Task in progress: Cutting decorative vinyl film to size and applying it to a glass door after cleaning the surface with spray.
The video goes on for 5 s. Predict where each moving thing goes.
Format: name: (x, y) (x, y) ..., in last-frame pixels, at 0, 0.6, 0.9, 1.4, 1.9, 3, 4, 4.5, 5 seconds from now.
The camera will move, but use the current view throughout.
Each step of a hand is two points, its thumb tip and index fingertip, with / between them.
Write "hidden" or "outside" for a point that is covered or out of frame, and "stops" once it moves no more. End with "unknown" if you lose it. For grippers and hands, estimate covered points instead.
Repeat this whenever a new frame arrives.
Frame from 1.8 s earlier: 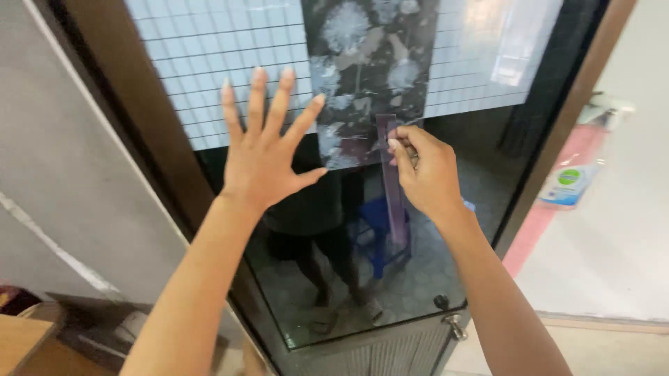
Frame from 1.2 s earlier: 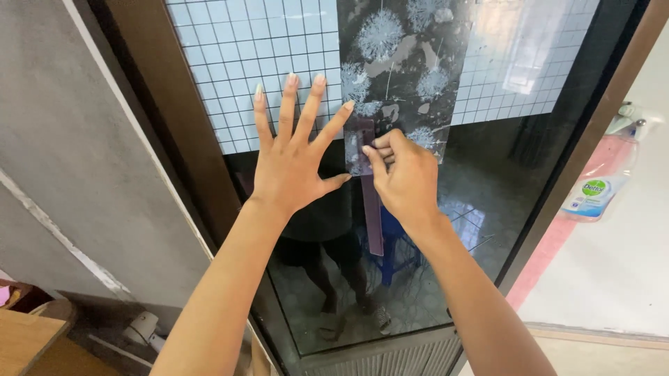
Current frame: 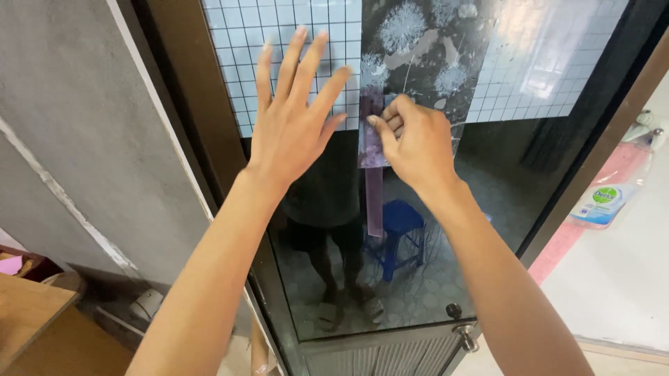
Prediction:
purple translucent ruler: (373, 167) (367, 162) (369, 157) (367, 155) (367, 154) stops
left hand: (342, 106)/(348, 70) (378, 73)/(389, 18) (374, 65)/(385, 16) (376, 65)/(386, 13) (374, 64)/(385, 13) (376, 61)/(385, 12) (377, 62)/(386, 13) (375, 58)/(386, 13) (373, 57)/(384, 14)
right hand: (371, 120)/(389, 127) (371, 115)/(388, 122) (373, 106)/(392, 123) (373, 105)/(391, 122) (372, 104)/(389, 121) stops

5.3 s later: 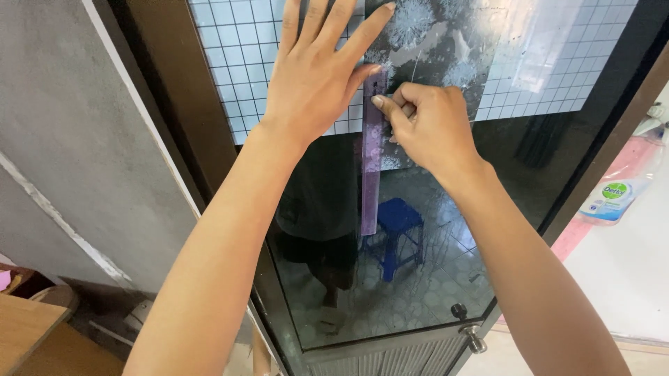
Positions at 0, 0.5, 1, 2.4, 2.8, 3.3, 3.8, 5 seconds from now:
purple translucent ruler: (371, 156) (372, 156) (375, 157) (408, 134) (408, 135) (408, 146) (405, 152) (406, 162)
left hand: (378, 55)/(389, 4) (381, 58)/(382, 19) (369, 119)/(362, 62) (369, 143)/(357, 138) (417, 140)/(395, 139) (412, 146)/(395, 146) (409, 155)/(394, 154) (409, 163)/(394, 164)
right hand: (376, 100)/(394, 124) (375, 99)/(393, 123) (379, 98)/(392, 122) (481, 125)/(486, 118) (488, 126)/(496, 136) (490, 126)/(494, 137) (488, 136)/(491, 143) (489, 151)/(493, 156)

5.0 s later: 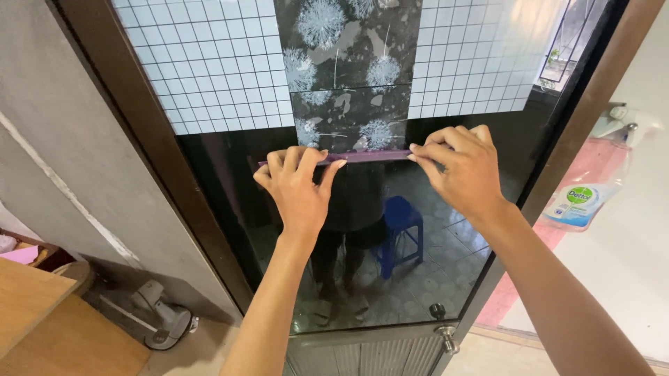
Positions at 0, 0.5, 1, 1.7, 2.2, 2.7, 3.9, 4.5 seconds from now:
purple translucent ruler: (337, 158) (336, 150) (338, 180) outside outside (304, 365) outside outside
left hand: (341, 159)/(325, 159) (341, 152)/(324, 149) (343, 186)/(321, 187) outside unknown
right hand: (416, 150)/(420, 156) (414, 138)/(416, 146) (410, 178)/(417, 175) outside outside outside (562, 51)/(562, 52) (567, 57)/(564, 62)

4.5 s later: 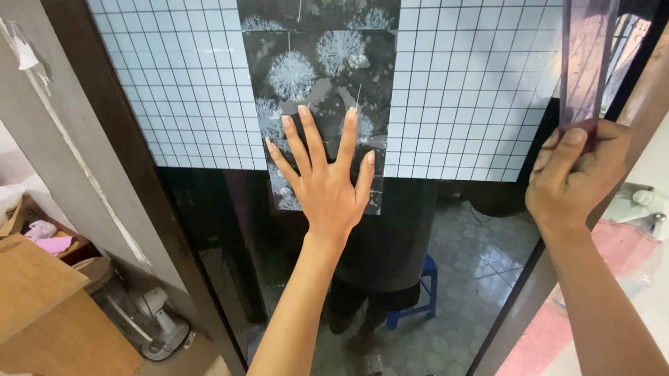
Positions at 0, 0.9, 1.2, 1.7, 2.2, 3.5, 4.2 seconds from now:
purple translucent ruler: (585, 52) (575, 60) (577, 60) (572, 59) (564, 61) (561, 60) (532, 51)
left hand: (372, 151)/(352, 114) (371, 151)/(353, 116) (372, 150)/(355, 116) (372, 151)/(354, 116) (370, 151)/(354, 115) (363, 151)/(351, 116) (364, 156)/(334, 112)
right hand: (578, 132)/(578, 135) (575, 133)/(578, 136) (577, 133)/(581, 137) (575, 132)/(577, 136) (573, 132)/(575, 137) (573, 132)/(576, 138) (564, 130)/(559, 133)

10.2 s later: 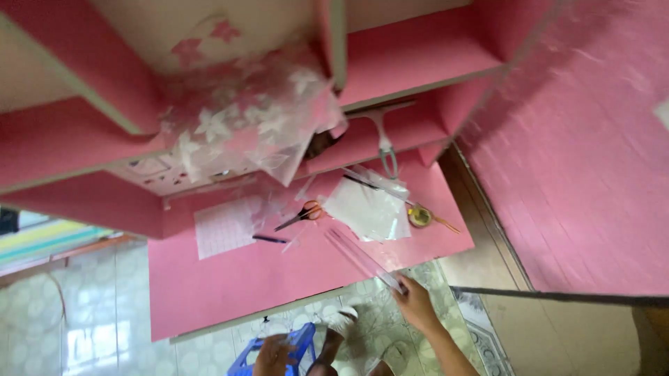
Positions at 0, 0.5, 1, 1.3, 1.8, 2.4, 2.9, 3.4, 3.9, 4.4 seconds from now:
purple translucent ruler: (364, 260) (307, 265) (302, 251) (302, 250) hidden hidden hidden hidden hidden hidden
small white grid-pattern film piece: (368, 209) (368, 209) (367, 204) (368, 200) (446, 253) outside hidden hidden hidden hidden
left hand: (287, 343)/(288, 335) (298, 318)/(300, 313) (305, 290)/(306, 282) (294, 286)/(296, 280) (423, 234)/(426, 234) outside unknown
right hand: (392, 290)/(394, 273) (356, 242)/(350, 235) (362, 231)/(365, 219) (379, 193)/(381, 194) (490, 264)/(484, 257) outside unknown

